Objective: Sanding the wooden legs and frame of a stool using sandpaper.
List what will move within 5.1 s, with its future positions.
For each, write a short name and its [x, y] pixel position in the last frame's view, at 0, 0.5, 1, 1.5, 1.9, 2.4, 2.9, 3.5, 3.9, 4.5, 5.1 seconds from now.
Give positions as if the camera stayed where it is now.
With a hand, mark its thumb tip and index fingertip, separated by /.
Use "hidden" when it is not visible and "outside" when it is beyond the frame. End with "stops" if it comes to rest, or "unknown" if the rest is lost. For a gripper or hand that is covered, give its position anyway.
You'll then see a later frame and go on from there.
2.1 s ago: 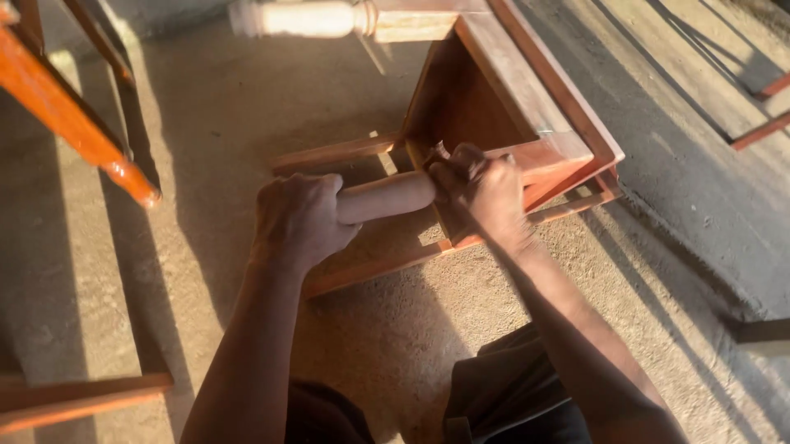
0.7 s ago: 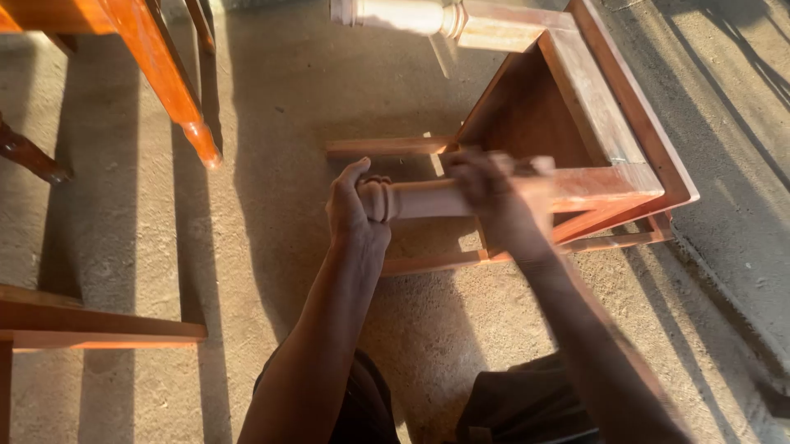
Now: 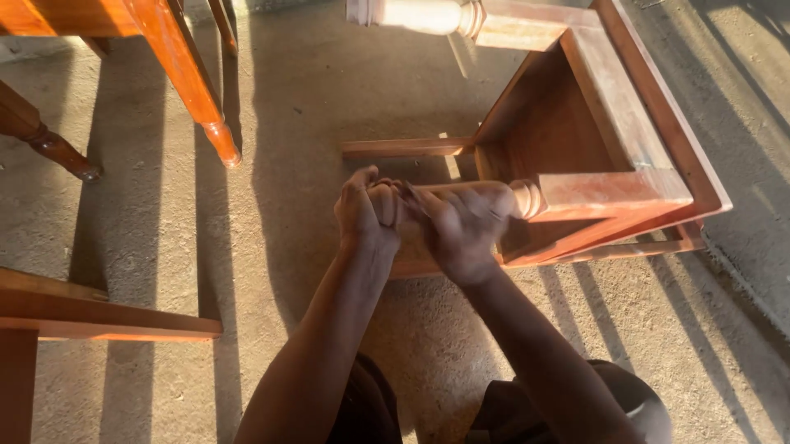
folded piece of brown sandpaper: [406, 194] [443, 238] [429, 203] [435, 222] [433, 153] [437, 188] [426, 162] [438, 184] [435, 230] [438, 246] [434, 228]
left hand: [372, 168]/[373, 173] [381, 162]/[387, 160] [383, 151]/[388, 155] [389, 155]/[390, 155] [389, 150]/[396, 158] [391, 152]/[395, 152] [392, 153]/[392, 152] [393, 155]/[390, 153] [391, 156]/[390, 156] [393, 158]/[390, 158] [388, 158]/[382, 157]
right hand: [432, 191]/[439, 189] [433, 239]/[450, 249] [425, 192]/[448, 208] [433, 177]/[455, 184] [434, 175]/[450, 191] [433, 178]/[447, 186] [455, 165]/[450, 181] [434, 192]/[448, 212] [431, 210]/[445, 231] [433, 241]/[444, 238] [430, 221]/[433, 229]

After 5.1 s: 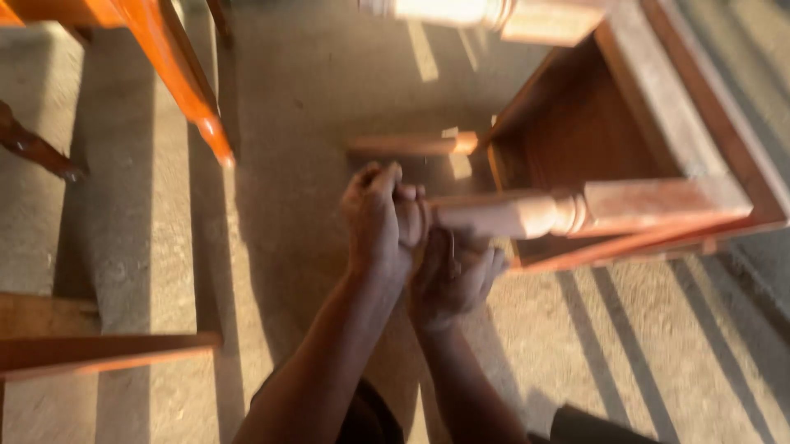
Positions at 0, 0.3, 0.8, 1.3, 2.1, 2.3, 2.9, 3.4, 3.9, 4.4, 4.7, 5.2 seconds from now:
folded piece of brown sandpaper: [447, 243] [464, 215] [444, 220] [440, 173] [498, 158] hidden hidden hidden hidden hidden [602, 74] [531, 116]
left hand: [396, 165]/[389, 164] [396, 163]/[389, 163] [392, 164]/[388, 165] [401, 166]/[394, 166] [392, 180]/[383, 189] [396, 182]/[399, 189] [395, 188]/[401, 190] [383, 157]/[356, 178] [381, 175]/[410, 142] [367, 126]/[355, 138] [425, 94]/[398, 108] [423, 89]/[402, 102]
right hand: [443, 236]/[446, 245] [454, 213]/[485, 211] [468, 165]/[489, 179] [438, 175]/[451, 191] [487, 153]/[490, 158] [456, 164]/[465, 173] [441, 123]/[456, 130] [465, 111]/[482, 117] [387, 90]/[410, 107] [398, 135]/[411, 136] [567, 75]/[578, 79] [524, 119]/[546, 124]

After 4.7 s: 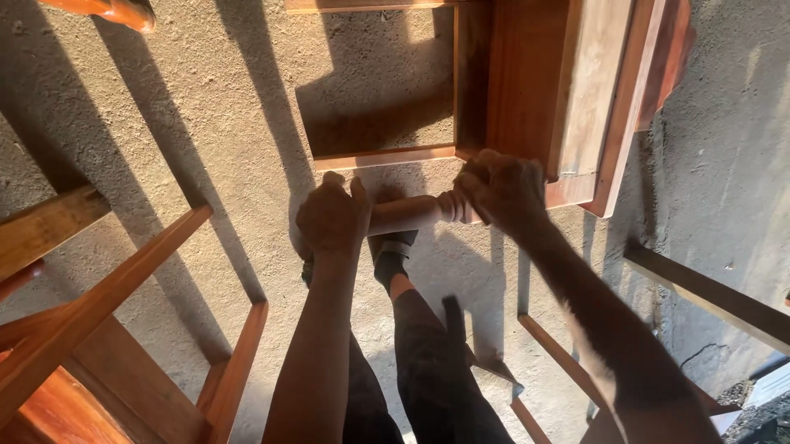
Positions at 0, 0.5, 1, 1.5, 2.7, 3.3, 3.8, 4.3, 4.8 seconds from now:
folded piece of brown sandpaper: [475, 185] [434, 169] [431, 171] [439, 194] [438, 197] [430, 172] [432, 179] [435, 201] [433, 190]
right hand: [455, 178]/[463, 176] [429, 172]/[441, 181] [424, 173]/[435, 182] [431, 185]/[447, 197] [435, 195]/[445, 204] [431, 181]/[441, 192] [426, 177]/[436, 190] [428, 191]/[442, 207] [425, 186]/[439, 205]

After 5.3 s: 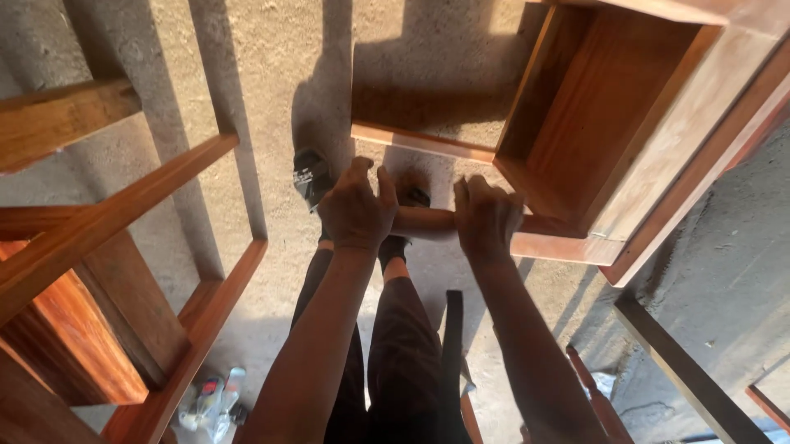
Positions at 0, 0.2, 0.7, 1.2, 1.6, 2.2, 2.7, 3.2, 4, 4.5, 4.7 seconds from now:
folded piece of brown sandpaper: [463, 189] [495, 199] [468, 200] [478, 209] [471, 196] [475, 197] [482, 229] [491, 210] [490, 209] [516, 246] [485, 192]
right hand: [464, 185]/[472, 200] [482, 181]/[485, 188] [462, 183]/[468, 202] [467, 208]/[481, 211] [464, 200]/[473, 205] [470, 196]/[484, 204] [479, 209]/[492, 222] [481, 192]/[496, 204] [487, 192]/[500, 200] [495, 214]/[500, 213] [482, 188]/[496, 195]

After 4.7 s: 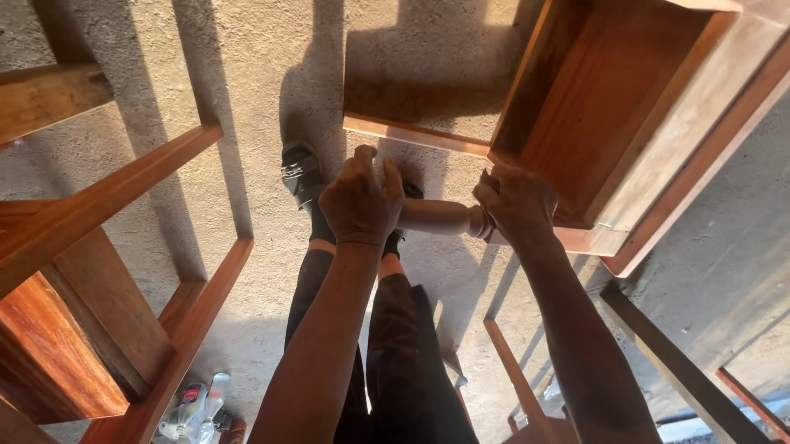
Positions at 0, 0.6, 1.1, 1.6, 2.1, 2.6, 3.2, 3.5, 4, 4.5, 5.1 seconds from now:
folded piece of brown sandpaper: [485, 191] [485, 200] [485, 201] [482, 202] [489, 199] [490, 181] [494, 188] [495, 187] [496, 210] [507, 234] [499, 243]
left hand: [386, 159]/[369, 153] [382, 153]/[366, 149] [380, 148]/[359, 133] stops
right hand: [482, 188]/[496, 195] [474, 179]/[489, 188] [475, 191]/[484, 187] [473, 192]/[482, 195] [480, 190]/[491, 191] [487, 180]/[497, 187] [485, 182]/[498, 190] [489, 179]/[498, 188] [489, 192]/[500, 198] [501, 204]/[506, 212] [498, 219]/[508, 229]

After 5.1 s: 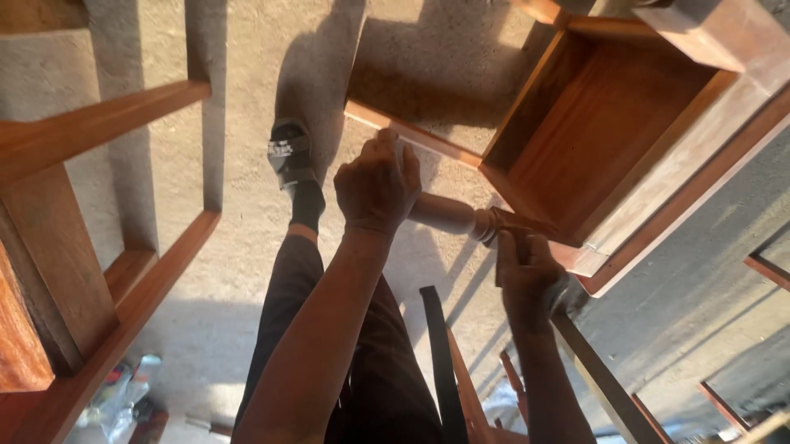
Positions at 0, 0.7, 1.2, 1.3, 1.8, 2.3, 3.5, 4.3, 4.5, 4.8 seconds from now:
folded piece of brown sandpaper: [504, 253] [497, 238] [492, 218] [501, 251] [498, 215] [478, 202] [475, 215] [475, 201] [479, 214] [477, 189]
left hand: [406, 143]/[389, 126] [400, 141]/[382, 126] [398, 143]/[383, 131] [397, 144]/[381, 126] [397, 141]/[382, 130] [398, 140]/[381, 135] [403, 144]/[387, 136] [408, 144]/[392, 137] [409, 145]/[394, 139] [411, 156]/[399, 152]
right hand: [506, 229]/[514, 241] [491, 214]/[500, 220] [492, 204]/[498, 214] [496, 222]/[501, 224] [491, 194]/[495, 199] [473, 204]/[476, 208] [475, 207]/[482, 221] [476, 200]/[483, 212] [477, 206]/[486, 221] [476, 190]/[477, 194]

